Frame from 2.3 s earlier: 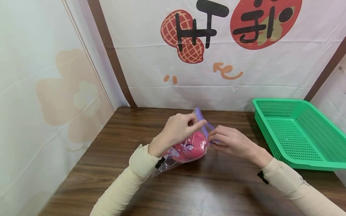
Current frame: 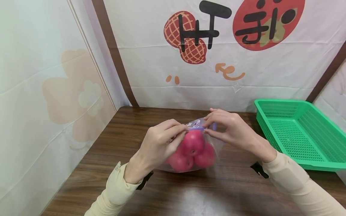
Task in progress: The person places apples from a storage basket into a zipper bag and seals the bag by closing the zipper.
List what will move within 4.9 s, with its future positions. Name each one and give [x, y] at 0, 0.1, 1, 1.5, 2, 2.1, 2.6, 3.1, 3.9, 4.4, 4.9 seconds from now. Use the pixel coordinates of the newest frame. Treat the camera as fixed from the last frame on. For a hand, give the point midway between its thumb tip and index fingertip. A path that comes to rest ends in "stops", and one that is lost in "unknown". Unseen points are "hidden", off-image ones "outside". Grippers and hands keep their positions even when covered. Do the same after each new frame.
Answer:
clear zipper bag of apples: [189, 149] [189, 148] [193, 148] [192, 141] [193, 132] [192, 129] [182, 120] [174, 108] [152, 112] [149, 122] [148, 126]
left hand: [180, 131] [178, 130] [159, 123] [152, 120] [151, 111] [151, 109] [146, 98] [142, 86] [117, 105] [110, 124] [109, 138]
right hand: [198, 131] [198, 130] [213, 126] [223, 119] [228, 112] [226, 110] [212, 106] [199, 93] [167, 113] [163, 130] [162, 145]

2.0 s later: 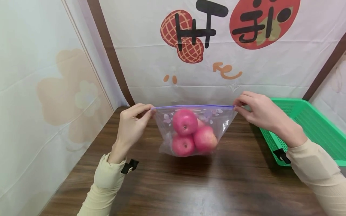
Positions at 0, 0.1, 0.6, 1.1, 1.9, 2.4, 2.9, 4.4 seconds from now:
clear zipper bag of apples: [191, 131] [190, 128] [180, 119] [172, 107] [150, 112] [147, 122] [145, 127] hidden
left hand: [149, 110] [148, 108] [144, 97] [139, 85] [114, 105] [106, 125] [106, 139] unknown
right hand: [227, 110] [225, 109] [210, 105] [196, 92] [165, 112] [161, 130] [160, 145] unknown

